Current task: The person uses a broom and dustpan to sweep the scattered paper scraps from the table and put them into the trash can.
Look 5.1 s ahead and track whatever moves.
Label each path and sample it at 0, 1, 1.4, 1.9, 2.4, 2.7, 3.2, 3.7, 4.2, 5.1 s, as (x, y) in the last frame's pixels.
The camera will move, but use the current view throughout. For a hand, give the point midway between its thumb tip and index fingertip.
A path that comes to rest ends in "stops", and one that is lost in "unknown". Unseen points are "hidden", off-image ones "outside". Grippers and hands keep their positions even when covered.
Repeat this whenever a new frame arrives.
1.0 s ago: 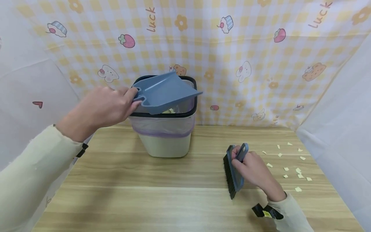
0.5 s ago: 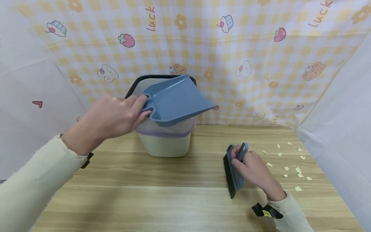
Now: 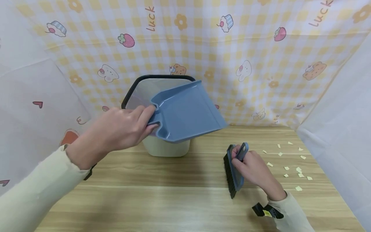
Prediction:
blue dustpan: (187, 113) (202, 152) (202, 164) (201, 175) stops
blue hand broom with black bristles: (235, 169) (238, 170) (237, 170) (235, 170) (235, 170) (235, 169) (235, 169) (235, 169) (235, 169) (262, 162)
left hand: (151, 117) (167, 150) (170, 163) (174, 172) (176, 177) (177, 177) (179, 177) stops
right hand: (232, 159) (230, 158) (233, 159) (233, 159) (233, 160) (233, 160) (233, 160) (233, 160) (234, 159) (262, 153)

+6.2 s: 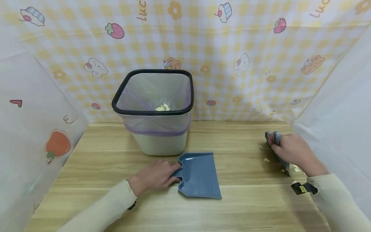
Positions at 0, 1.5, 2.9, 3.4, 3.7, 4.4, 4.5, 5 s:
blue hand broom with black bristles: (277, 151) (263, 163) (261, 166) (248, 167) (239, 167) (222, 167) (218, 167) (211, 165)
small bunch of yellow paper scraps: (270, 159) (249, 160) (241, 170) (239, 169) (233, 168) (214, 171) (211, 171) (198, 173)
right hand: (272, 145) (261, 152) (255, 158) (242, 158) (234, 158) (218, 160) (216, 160) (213, 156)

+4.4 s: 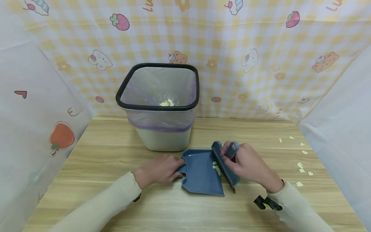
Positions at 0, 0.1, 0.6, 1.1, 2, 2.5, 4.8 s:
blue dustpan: (201, 172) (201, 172) (200, 172) (201, 171) (202, 169) (204, 167) (220, 131)
blue hand broom with black bristles: (226, 165) (222, 165) (215, 162) (235, 160) (238, 162) (238, 162) (239, 169)
small bunch of yellow paper scraps: (217, 168) (214, 168) (200, 170) (201, 170) (202, 168) (203, 166) (218, 130)
left hand: (179, 173) (179, 173) (179, 173) (179, 171) (179, 170) (180, 167) (185, 130)
right hand: (222, 158) (220, 158) (217, 154) (235, 149) (238, 150) (237, 149) (242, 149)

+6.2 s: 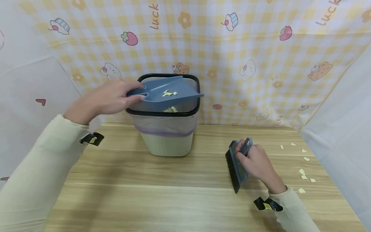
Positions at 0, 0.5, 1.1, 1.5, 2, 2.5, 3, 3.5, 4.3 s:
blue dustpan: (168, 92) (153, 90) (158, 86) (163, 84) (159, 82) (161, 80) (172, 88) (189, 103) (208, 146)
blue hand broom with black bristles: (237, 166) (237, 166) (237, 166) (237, 166) (236, 165) (236, 165) (237, 166) (237, 166) (238, 180)
small bunch of yellow paper scraps: (169, 93) (156, 92) (168, 109) (170, 110) stops
left hand: (142, 93) (131, 93) (132, 85) (136, 76) (132, 82) (131, 85) (140, 91) (154, 106) (173, 144)

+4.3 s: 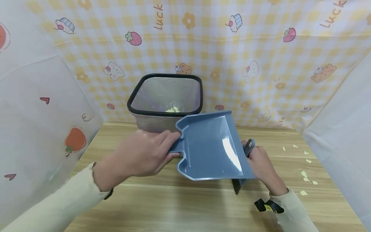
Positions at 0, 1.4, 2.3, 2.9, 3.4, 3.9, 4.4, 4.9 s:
blue dustpan: (211, 147) (208, 178) stops
blue hand broom with black bristles: (239, 181) (238, 167) (238, 167) (240, 166) (285, 167) (334, 179) (310, 176) (278, 165)
small bunch of yellow paper scraps: (305, 175) (305, 175) (305, 175) (305, 175) (305, 175) (305, 175) (302, 175) (270, 166)
left hand: (176, 144) (184, 174) (186, 176) stops
right hand: (238, 153) (237, 155) (238, 154) (240, 155) (284, 156) (333, 165) (309, 164) (275, 155)

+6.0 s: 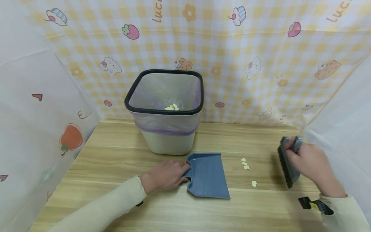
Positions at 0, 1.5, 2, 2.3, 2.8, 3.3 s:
blue hand broom with black bristles: (289, 161) (292, 146) (270, 155) (260, 160) (251, 168) (268, 179)
small bunch of yellow paper scraps: (246, 166) (246, 166) (246, 166) (246, 164) (240, 171) (240, 171)
right hand: (290, 151) (290, 142) (270, 153) (260, 161) (252, 172) (264, 168)

